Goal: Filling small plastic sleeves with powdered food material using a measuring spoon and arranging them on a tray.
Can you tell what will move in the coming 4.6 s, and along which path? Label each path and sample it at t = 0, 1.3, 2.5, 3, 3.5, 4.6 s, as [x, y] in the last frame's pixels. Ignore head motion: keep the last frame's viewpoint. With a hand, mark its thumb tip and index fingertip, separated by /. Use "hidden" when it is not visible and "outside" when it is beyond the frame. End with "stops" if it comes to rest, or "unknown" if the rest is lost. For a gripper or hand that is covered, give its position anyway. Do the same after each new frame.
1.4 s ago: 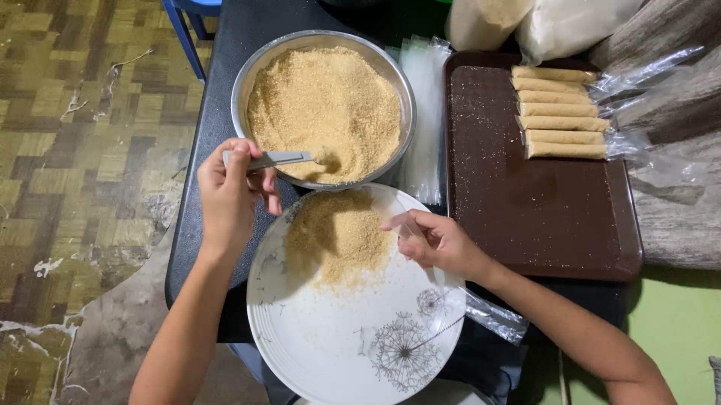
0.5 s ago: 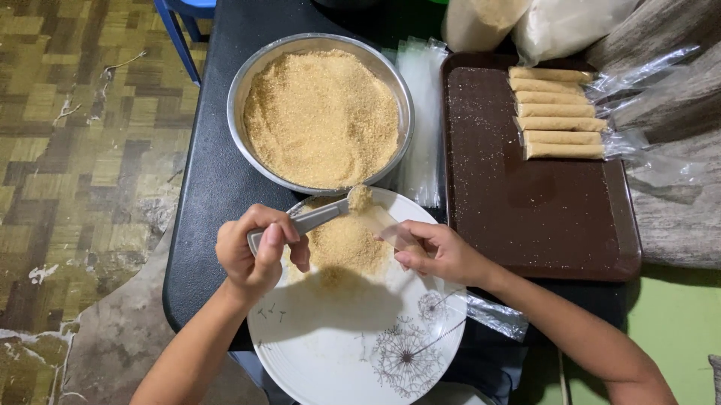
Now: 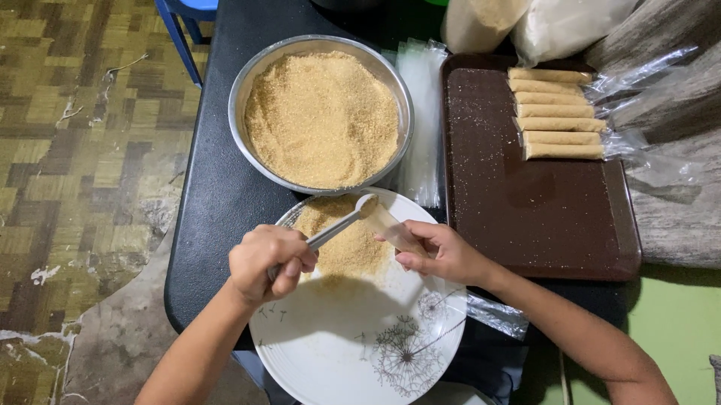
gray measuring spoon: [323, 236] [269, 173] [273, 169] [306, 206] [320, 228] [353, 250]
clear plastic sleeve with tan roll: [415, 247] [428, 266] [416, 251] stops
left hand: [300, 263]/[314, 265] [250, 177]/[267, 190] [237, 157]/[253, 170] [277, 205]/[297, 226] [295, 245]/[309, 257] [331, 329]/[341, 293]
right hand: [398, 254]/[394, 252] [404, 278]/[389, 259] [395, 256]/[379, 247] [390, 262]/[386, 255] stops

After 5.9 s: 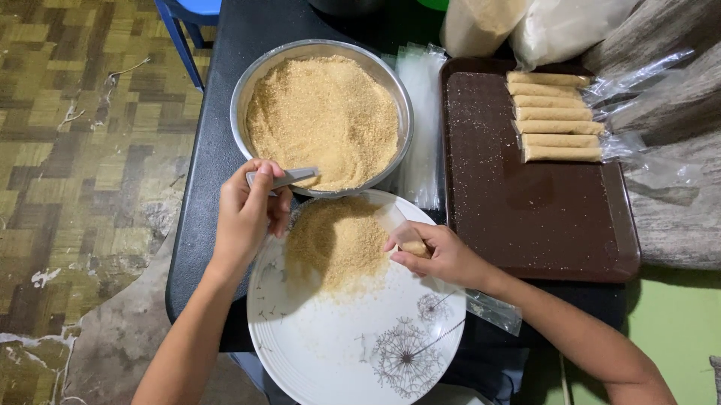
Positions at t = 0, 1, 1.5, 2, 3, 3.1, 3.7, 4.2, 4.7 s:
gray measuring spoon: [291, 175] [295, 192] [311, 204] [318, 210] [327, 224] [327, 226] [342, 235] [352, 248] [279, 173]
clear plastic sleeve with tan roll: [419, 249] [418, 252] [419, 252] [419, 251] [418, 252] [418, 252] [417, 250] [417, 250] [430, 268]
left hand: [265, 166]/[284, 175] [253, 181]/[272, 194] [268, 198]/[290, 214] [276, 208]/[296, 222] [292, 236]/[311, 245] [295, 240]/[314, 248] [317, 273]/[331, 270] [338, 293]/[343, 284] [271, 179]/[284, 183]
right hand: [392, 259]/[387, 251] [415, 229]/[389, 249] [417, 226]/[385, 250] [418, 225]/[388, 253] [417, 224]/[384, 250] [418, 225]/[384, 250] [418, 225]/[384, 250] [416, 225]/[383, 252] [431, 259]/[402, 272]

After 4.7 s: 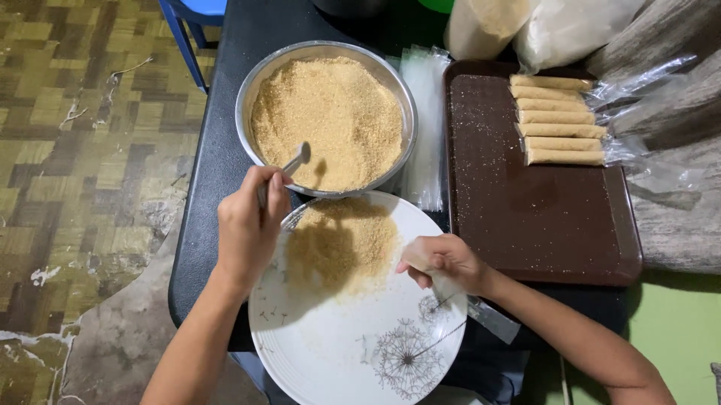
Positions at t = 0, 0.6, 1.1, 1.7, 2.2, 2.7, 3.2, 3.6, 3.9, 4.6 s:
gray measuring spoon: [284, 172] [300, 181] [292, 176] [303, 200] [314, 212] [320, 221] [330, 231] [343, 243] [328, 228] [298, 177]
clear plastic sleeve with tan roll: [433, 269] [412, 257] [412, 259] [409, 254] [407, 250] [406, 248] [406, 247] [406, 246] [410, 247] [418, 258]
left hand: [276, 179]/[289, 182] [276, 171]/[294, 178] [261, 167]/[277, 173] [264, 199]/[281, 213] [278, 220]/[297, 233] [292, 238]/[312, 245] [309, 261]/[316, 266] [328, 278]/[328, 279] [309, 270]/[320, 268] [289, 181]/[302, 189]
right hand: [434, 260]/[404, 273] [399, 255]/[380, 241] [395, 270]/[384, 248] [398, 265]/[382, 242] [398, 264]/[382, 243] [397, 264]/[385, 247] [399, 263]/[385, 245] [398, 264]/[384, 244] [403, 266]/[393, 248] [403, 263]/[388, 232]

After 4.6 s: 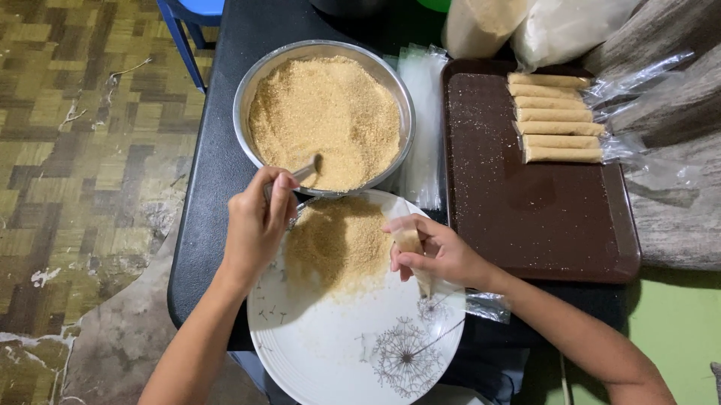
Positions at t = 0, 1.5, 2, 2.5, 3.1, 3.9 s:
gray measuring spoon: [295, 177] [319, 208] [320, 213] [322, 217] [330, 223] [342, 234]
left hand: [286, 181]/[299, 189] [280, 210]/[298, 222] [278, 217]/[299, 230] [284, 225]/[305, 236] [294, 241]/[314, 251] [316, 268]/[330, 265]
right hand: [400, 262]/[385, 231] [395, 266]/[371, 240] stops

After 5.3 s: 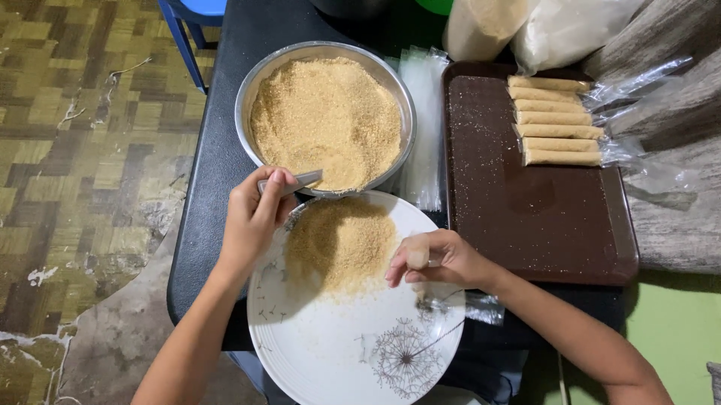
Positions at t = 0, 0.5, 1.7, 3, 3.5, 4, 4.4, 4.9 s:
gray measuring spoon: [297, 181] [293, 179] [318, 215] [334, 232] [343, 240] [319, 224] [296, 203] [299, 201]
clear plastic sleeve with tan roll: [420, 267] [415, 267] [405, 258] [407, 260] [407, 259] [413, 256] [444, 235] [507, 230]
left hand: [279, 175]/[297, 185] [267, 168]/[282, 175] [278, 216]/[298, 230] [302, 253]/[315, 264] [320, 275]/[334, 271] [289, 267]/[302, 263] [264, 231]/[285, 233] [271, 221]/[292, 224]
right hand: [402, 284]/[391, 266] [412, 259]/[376, 254] [402, 256]/[373, 257] [405, 259]/[370, 256] [405, 259]/[372, 253] [409, 264]/[381, 247] [441, 252]/[414, 244] [531, 232]/[494, 238]

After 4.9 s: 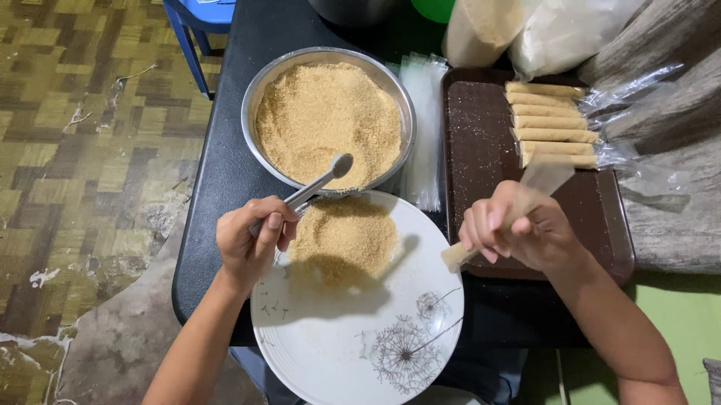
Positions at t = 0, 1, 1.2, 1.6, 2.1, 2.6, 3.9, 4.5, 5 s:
gray measuring spoon: [302, 195] [285, 168] [291, 169] [299, 169] [298, 169] [296, 165] stops
clear plastic sleeve with tan roll: [501, 222] [556, 228] [582, 228] [570, 196] [558, 190] [563, 176] [557, 177] [562, 172] [566, 168]
left hand: [275, 213]/[295, 217] [275, 176]/[289, 179] [280, 178]/[294, 178] [288, 179]/[300, 179] [285, 178]/[299, 180] [280, 175]/[295, 179] stops
right hand: [524, 223]/[489, 230] [690, 183]/[644, 176] outside/[678, 174] [650, 167]/[635, 147] [575, 201]/[567, 181] [607, 159]/[602, 143] [574, 182]/[579, 169] [586, 190]/[590, 157] [538, 261]/[481, 248]

